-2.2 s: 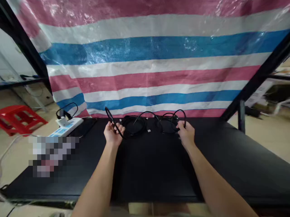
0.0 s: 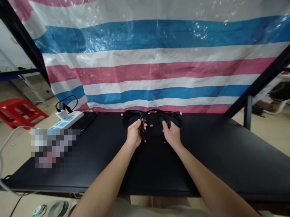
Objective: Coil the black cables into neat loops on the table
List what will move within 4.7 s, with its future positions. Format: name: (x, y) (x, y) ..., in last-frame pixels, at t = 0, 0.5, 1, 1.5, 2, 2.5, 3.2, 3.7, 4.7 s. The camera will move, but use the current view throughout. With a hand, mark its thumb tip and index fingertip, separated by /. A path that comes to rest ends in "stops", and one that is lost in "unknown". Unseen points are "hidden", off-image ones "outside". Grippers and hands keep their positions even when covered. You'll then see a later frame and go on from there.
black cable: (155, 124) (134, 117) (133, 120) hidden hidden hidden hidden hidden hidden
black cable: (173, 119) (173, 119) (173, 119) (173, 119) (171, 118) (174, 116) (170, 119) (160, 127) (159, 111)
left hand: (141, 119)/(143, 120) (130, 123)/(126, 117) (140, 129)/(141, 128) (138, 128)/(143, 126) (130, 119)/(125, 116) (147, 125)/(138, 114) (132, 114)/(130, 125) (128, 112)/(128, 122) (112, 107)/(114, 114)
right hand: (162, 120)/(164, 129) (141, 115)/(143, 118) (143, 117)/(141, 118) (179, 123)/(183, 125) (180, 119)/(181, 121) (187, 121)/(185, 120) (198, 114)/(195, 115) (182, 124)/(180, 123) (207, 112)/(203, 117)

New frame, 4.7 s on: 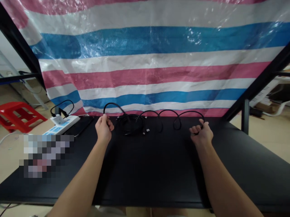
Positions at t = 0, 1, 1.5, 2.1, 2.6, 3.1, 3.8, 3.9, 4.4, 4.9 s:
black cable: (154, 116) (154, 113) (157, 112) (161, 123) (160, 122) (154, 123) (144, 114) (139, 114) (132, 121) (130, 121)
left hand: (106, 111)/(107, 119) (114, 117)/(116, 125) (129, 114)/(130, 120) (146, 125)/(149, 129) (150, 123)/(149, 121) (142, 122)/(142, 117) (118, 124)/(117, 122) (117, 123)/(117, 121) (120, 127)/(118, 122) (134, 132)/(132, 129)

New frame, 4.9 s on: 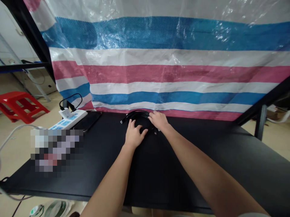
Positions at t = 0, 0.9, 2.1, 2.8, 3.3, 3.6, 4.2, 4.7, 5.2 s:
black cable: (140, 119) hidden hidden (175, 124) (178, 117) (175, 123) (157, 123) (145, 115) (148, 124)
bundle of coiled black cables: (140, 122) (167, 126) (180, 127) stops
left hand: (146, 131)/(143, 128) (132, 124)/(132, 121) (137, 129)/(139, 130) (138, 131)/(140, 132) (150, 128)/(146, 120) (150, 125)/(150, 128) (125, 115)/(127, 125) (108, 122)/(113, 128) (113, 119)/(116, 126)
right hand: (149, 117)/(148, 117) (170, 132)/(172, 134) (199, 129)/(195, 130) (186, 126)/(186, 130) (191, 129)/(188, 125) (192, 132)/(187, 129) (193, 125)/(188, 126) (192, 128)/(191, 126) (195, 123)/(190, 121)

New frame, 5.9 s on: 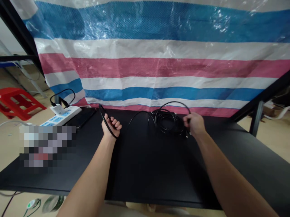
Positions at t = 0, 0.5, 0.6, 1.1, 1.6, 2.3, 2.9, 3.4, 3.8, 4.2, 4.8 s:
black cable: (143, 115) (149, 121) (151, 122) (157, 111) (163, 111) (176, 114) (158, 119) (166, 123) (167, 122) (164, 120) (134, 116)
left hand: (107, 114)/(110, 121) (104, 114)/(109, 120) (103, 114)/(108, 120) (111, 112)/(115, 120) (121, 110)/(122, 117) (138, 115)/(134, 128) (136, 115)/(137, 129) (145, 119)/(146, 125) (148, 123)/(143, 112) (149, 120)/(146, 116) (125, 122)/(124, 113)
right hand: (182, 114)/(184, 119) (195, 118)/(193, 121) (205, 118)/(202, 121) (176, 122)/(194, 118) (209, 111)/(197, 123) (185, 114)/(190, 126) (170, 114)/(168, 125) (174, 117)/(173, 128) (172, 118)/(172, 124) (168, 121)/(169, 126) (144, 117)/(144, 118)

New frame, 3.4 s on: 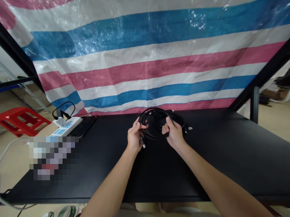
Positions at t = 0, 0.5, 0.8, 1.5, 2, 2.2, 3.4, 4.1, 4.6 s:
black cable: hidden hidden hidden hidden hidden hidden (169, 120) (165, 115) (155, 116)
black cable: (155, 122) (158, 121) (156, 120) (131, 119) (125, 121) (126, 121) (133, 123) stops
left hand: (140, 121)/(142, 127) (144, 124)/(139, 115) (144, 121)/(142, 118) (124, 126)/(122, 118) (133, 129)/(134, 127) (135, 131)/(137, 129) (136, 128)/(137, 125) (149, 129)/(147, 121) (128, 117)/(127, 126)
right hand: (166, 116)/(169, 127) (165, 117)/(168, 122) (164, 120)/(166, 124) (141, 119)/(142, 120) (141, 119)/(141, 118) (139, 119)/(142, 117) (183, 120)/(183, 122) (180, 120)/(177, 119) (198, 109)/(193, 115)

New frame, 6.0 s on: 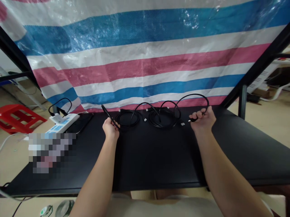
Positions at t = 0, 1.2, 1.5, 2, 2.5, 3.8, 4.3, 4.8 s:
black cable: (156, 112) (157, 111) (156, 104) (157, 104) (160, 108) (150, 127) (148, 128) (147, 129)
left hand: (112, 118)/(110, 120) (108, 117)/(108, 117) (105, 117)/(106, 119) (110, 115)/(112, 119) (118, 112)/(117, 124) (135, 116)/(134, 120) (136, 115)/(133, 117) (139, 121)/(137, 120)
right hand: (208, 102)/(202, 112) (176, 110)/(193, 108) (198, 100)/(198, 112) (167, 115)/(186, 107) (186, 101)/(188, 108) (158, 122)/(165, 123) (153, 118)/(157, 123) (150, 124)/(155, 124)

